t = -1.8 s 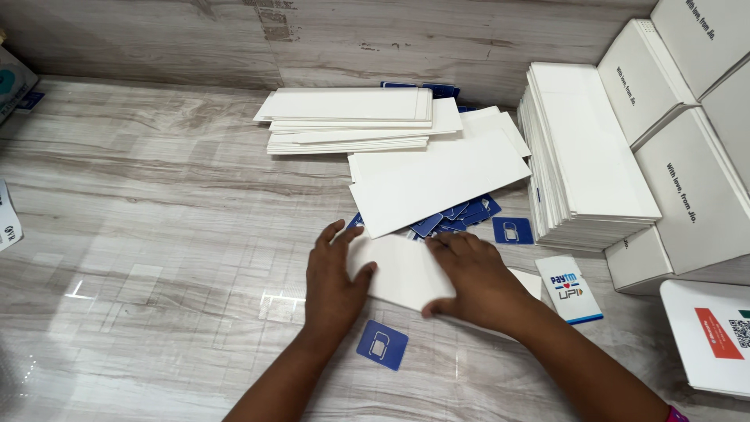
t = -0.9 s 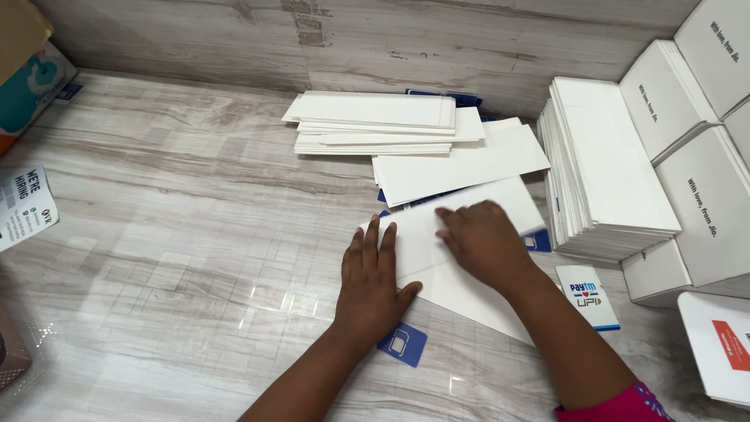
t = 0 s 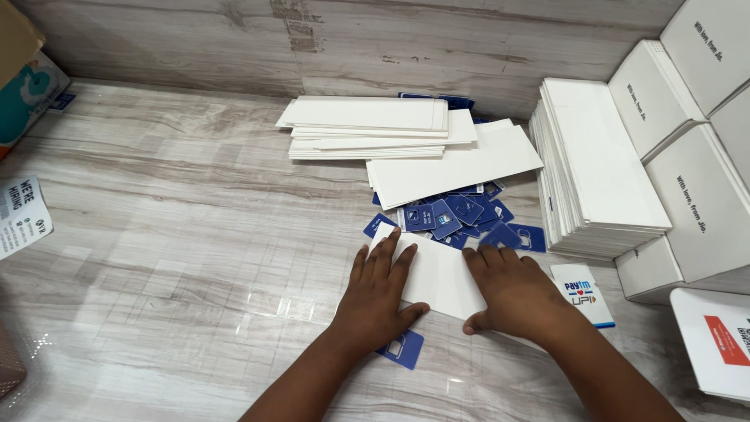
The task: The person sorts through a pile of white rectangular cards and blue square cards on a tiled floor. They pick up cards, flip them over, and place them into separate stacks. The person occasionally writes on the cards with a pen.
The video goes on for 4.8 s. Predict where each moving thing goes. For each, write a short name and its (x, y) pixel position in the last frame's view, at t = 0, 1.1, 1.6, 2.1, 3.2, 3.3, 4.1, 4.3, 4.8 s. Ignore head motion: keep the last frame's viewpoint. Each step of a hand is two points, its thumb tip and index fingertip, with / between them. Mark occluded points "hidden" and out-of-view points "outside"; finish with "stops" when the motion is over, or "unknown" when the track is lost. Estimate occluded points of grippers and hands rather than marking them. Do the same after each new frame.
bunch of white cards: (457, 281) (461, 285) (464, 243) (440, 236) (361, 227) (363, 228) (603, 149) stops
left hand: (425, 312)/(409, 247) (431, 294)/(395, 233) (443, 318)/(396, 246) (442, 315)/(372, 232) (372, 299)/(415, 253) (381, 288)/(417, 254) (430, 305)/(416, 261) (430, 305)/(415, 261) unknown
right hand: (468, 336)/(472, 252) (453, 290)/(467, 251) (458, 270)/(463, 249) (437, 289)/(435, 262) (410, 325)/(393, 287) (409, 323)/(396, 286) (598, 208)/(579, 182) (604, 217)/(585, 181) (576, 238)/(592, 193)

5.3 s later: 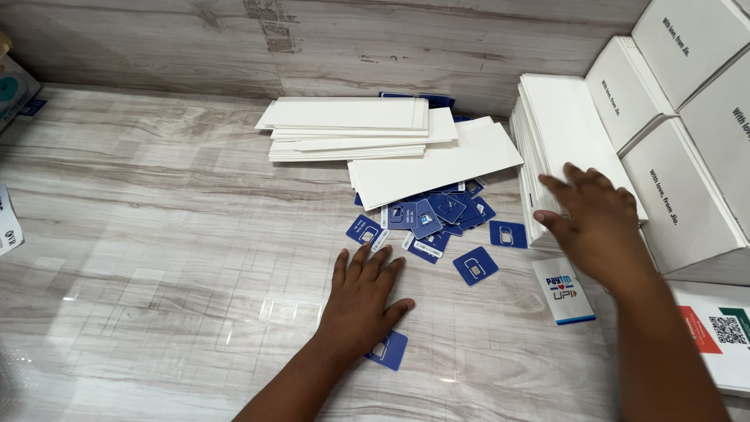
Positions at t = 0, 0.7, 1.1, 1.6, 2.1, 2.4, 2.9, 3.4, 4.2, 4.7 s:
thick loose pile of white cards: (352, 128) (352, 128) (343, 129) (348, 138) (375, 187) (374, 212) (397, 244) (400, 243) (399, 257) (406, 256)
thin pile of white cards: (437, 166) (437, 166) (437, 166) (437, 166) (441, 215) (445, 239) (451, 287) (455, 290) (462, 303) (462, 303)
left hand: (413, 304)/(398, 261) (414, 302)/(398, 258) (413, 299)/(393, 249) (411, 297)/(376, 231) (409, 289)/(378, 225) (405, 285)/(368, 227) (417, 292)/(381, 243) (418, 300)/(386, 239) (421, 300)/(387, 230) (410, 287)/(391, 240)
right hand: (540, 217)/(547, 177) (441, 222)/(454, 189) (368, 167)/(374, 115) (376, 156)/(367, 129) (417, 200)/(407, 175) (427, 230)/(412, 203) (442, 300)/(443, 247) (430, 273)/(445, 209) (490, 289)/(487, 226) (463, 295)/(463, 229)

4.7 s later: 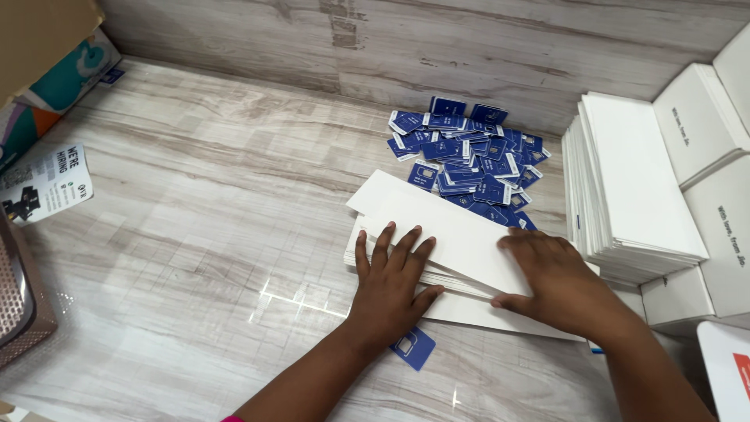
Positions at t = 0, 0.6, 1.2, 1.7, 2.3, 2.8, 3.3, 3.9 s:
thick loose pile of white cards: (451, 256) (469, 256) stops
bunch of white cards: (451, 234) (472, 260) (484, 260) (519, 247) (479, 265) (469, 272) (391, 223) (403, 227)
left hand: (442, 290)/(429, 241) (449, 296)/(426, 240) (441, 295)/(446, 266) (454, 301)/(410, 240) (432, 378)/(401, 265) (428, 313)/(417, 267) (376, 257)/(373, 237) (395, 277)/(384, 239)
right hand: (495, 307)/(503, 241) (489, 323)/(500, 247) (527, 331)/(524, 251) (565, 260)/(567, 242) (479, 313)/(481, 289) (458, 316)/(476, 278) (429, 337)/(437, 269) (449, 341)/(461, 293)

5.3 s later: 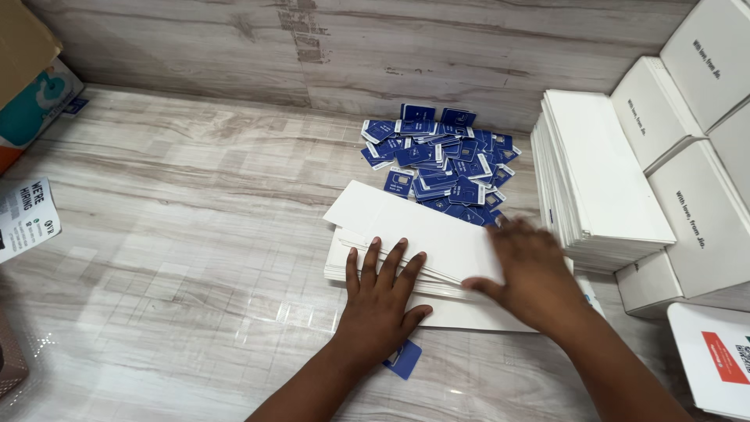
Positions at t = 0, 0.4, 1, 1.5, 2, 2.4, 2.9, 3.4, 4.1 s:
bunch of white cards: (451, 246) (455, 251) (478, 266) (448, 265) (402, 243) (391, 203) (605, 163) (600, 160) (602, 157)
bunch of white cards: hidden hidden hidden hidden hidden hidden (472, 273) (472, 273) (463, 258)
left hand: (430, 309)/(420, 255) (429, 309)/(409, 248) (428, 294)/(375, 247) (428, 363)/(390, 265) (382, 277)/(386, 253) (401, 294)/(385, 243) (441, 329)/(424, 260) (442, 335)/(423, 258) (441, 334)/(412, 249)
right hand: (467, 277)/(491, 222) (467, 303)/(480, 236) (515, 275)/(508, 250) (472, 302)/(475, 283) (425, 342)/(445, 270) (455, 307)/(474, 252) (605, 222)/(610, 192) (555, 205)/(592, 193) (452, 298)/(475, 235)

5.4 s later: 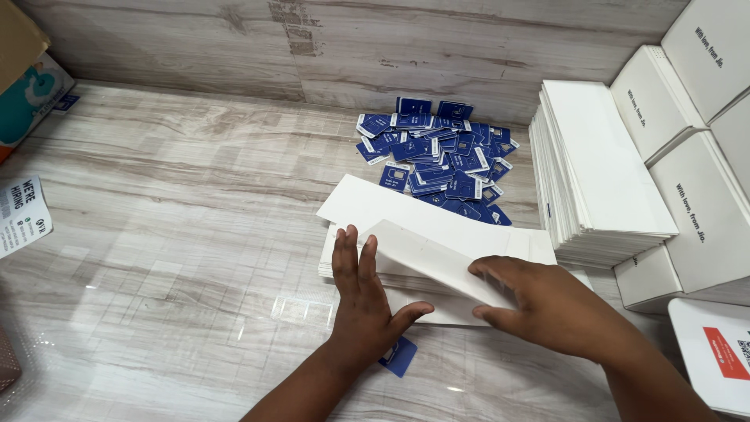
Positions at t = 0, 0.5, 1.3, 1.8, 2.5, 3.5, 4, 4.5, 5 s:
bunch of white cards: (475, 270) (491, 282) (457, 282) (453, 268) (383, 241) (602, 153) stops
bunch of white cards: hidden hidden hidden hidden hidden (412, 228) (412, 228) (412, 228) (441, 230)
left hand: (433, 312)/(371, 241) (432, 312)/(374, 240) (436, 360)/(391, 273) (420, 330)/(390, 260) (364, 273)/(337, 235) (432, 323)/(400, 246) (428, 322)/(397, 247) (433, 317)/(423, 263) (436, 320)/(436, 280)
right hand: (476, 318)/(478, 270) (500, 273)/(492, 261) (474, 312)/(486, 280) (441, 322)/(475, 268) (414, 353)/(437, 281) (559, 191)/(576, 178) (535, 136)/(533, 97) (460, 180)/(493, 133) (456, 267)/(471, 214)

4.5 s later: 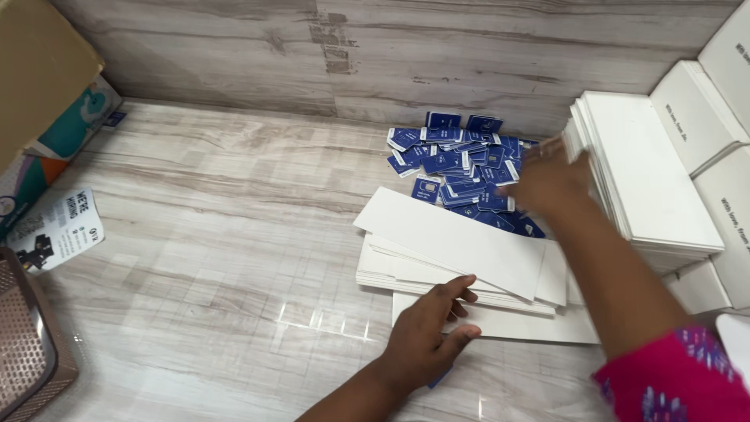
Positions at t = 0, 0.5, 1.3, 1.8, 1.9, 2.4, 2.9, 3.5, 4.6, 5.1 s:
bunch of white cards: (451, 241) (483, 243) (482, 263) (465, 164) (457, 216) (410, 211) (366, 237) (669, 163) (660, 170) (660, 170)
left hand: (480, 330)/(468, 276) (481, 333)/(482, 293) (483, 329)/(466, 270) (442, 307)/(392, 240) (452, 312)/(390, 243) (451, 314)/(365, 235) (402, 290)/(401, 240) (493, 356)/(481, 285) (469, 325)/(464, 283) (470, 315)/(445, 268)
right hand: (498, 193)/(533, 147) (497, 281)/(511, 228) (492, 326)/(489, 279) (495, 249)/(496, 213) (458, 269)/(472, 222) (439, 322)/(441, 241) (420, 332)/(406, 302) (674, 198)/(654, 163) (485, 300)/(503, 235) (514, 316)/(521, 289)

